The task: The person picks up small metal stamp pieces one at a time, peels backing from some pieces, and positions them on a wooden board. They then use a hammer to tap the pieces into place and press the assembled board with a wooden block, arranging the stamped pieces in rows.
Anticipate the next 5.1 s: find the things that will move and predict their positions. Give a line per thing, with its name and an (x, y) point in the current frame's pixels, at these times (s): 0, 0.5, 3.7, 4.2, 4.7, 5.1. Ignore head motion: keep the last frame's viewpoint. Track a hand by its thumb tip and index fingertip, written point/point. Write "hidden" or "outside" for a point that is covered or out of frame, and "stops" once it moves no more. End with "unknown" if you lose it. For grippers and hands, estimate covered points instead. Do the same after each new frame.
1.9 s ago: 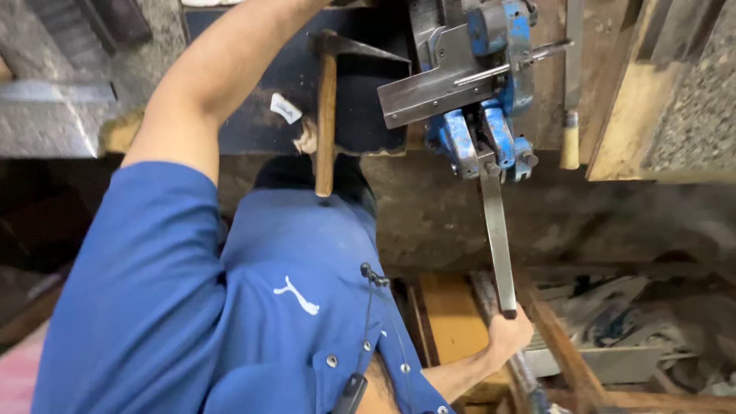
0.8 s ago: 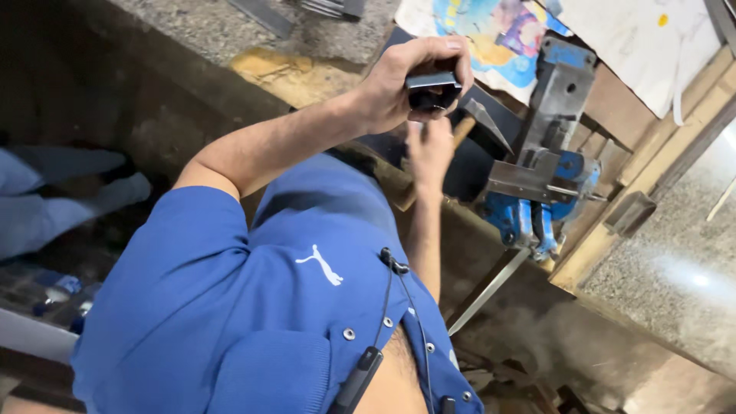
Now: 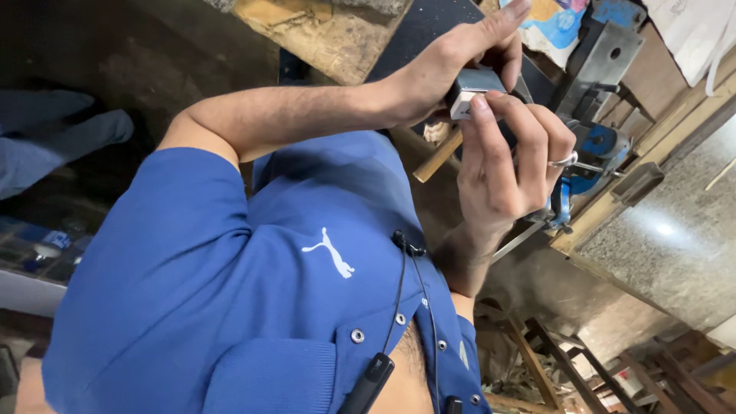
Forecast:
bent steel strip: (478, 83) (472, 91) hidden hidden (621, 101) (633, 60)
small white block labelled green: (465, 106) (462, 109) (423, 94) stops
steel lever of the bending machine: (517, 239) (517, 239) (442, 258) (440, 260) (482, 254) (482, 254)
left hand: (514, 1)/(498, 88) (512, 27)/(487, 104) unknown
right hand: (458, 106)/(476, 99) (455, 111)/(477, 104) (425, 289)/(430, 295) (429, 292)/(433, 297) (482, 254)/(496, 255) (421, 97)/(445, 80)

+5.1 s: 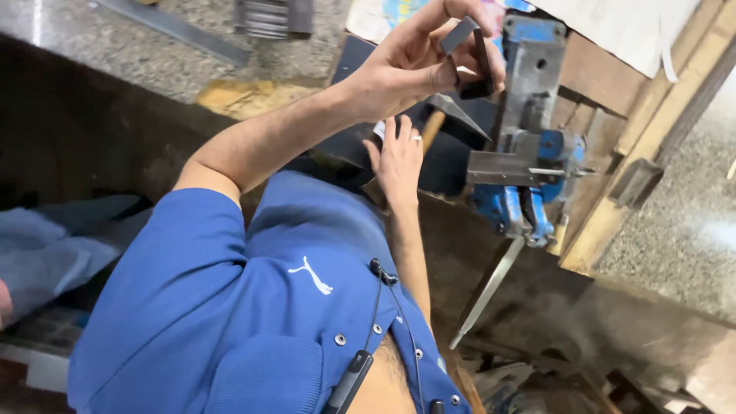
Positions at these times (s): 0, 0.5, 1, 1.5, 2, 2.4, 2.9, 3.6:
bent steel strip: (469, 55) (290, 2) (172, 2) outside (208, 11) outside outside outside
small white block labelled green: (379, 130) (405, 104) (232, 42) (236, 38) (267, 39) (215, 1) outside outside
left hand: (448, 82)/(480, 42) (285, 37)/outside (201, 26)/outside (147, 12)/outside (167, 16)/outside outside outside outside
right hand: (373, 139)/(390, 119) (371, 107)/(407, 73) (176, 30)/outside (167, 45)/outside (251, 57)/(279, 27) (186, 17)/outside outside outside

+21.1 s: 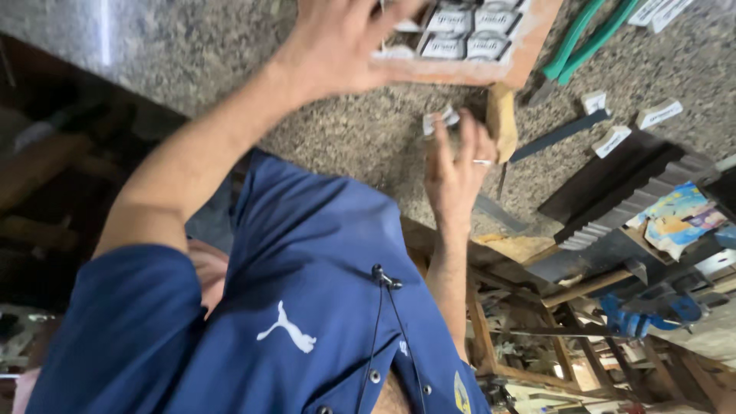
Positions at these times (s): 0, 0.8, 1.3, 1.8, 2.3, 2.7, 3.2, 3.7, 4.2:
small white block labelled green: (440, 120) (458, 132) (460, 134) (479, 120) hidden hidden hidden hidden hidden
wooden die board with cutouts: hidden (438, 9) (423, 5) (383, 25) (445, 72) (456, 85) (455, 102) (445, 93) (447, 81)
right hand: (443, 148)/(447, 120) (454, 146)/(457, 124) (456, 147)/(470, 122) (474, 103)/(504, 81) (501, 132)/(517, 108) (455, 154)/(495, 119) (421, 185)/(480, 144) (447, 170)/(501, 136) (444, 143)/(500, 117)

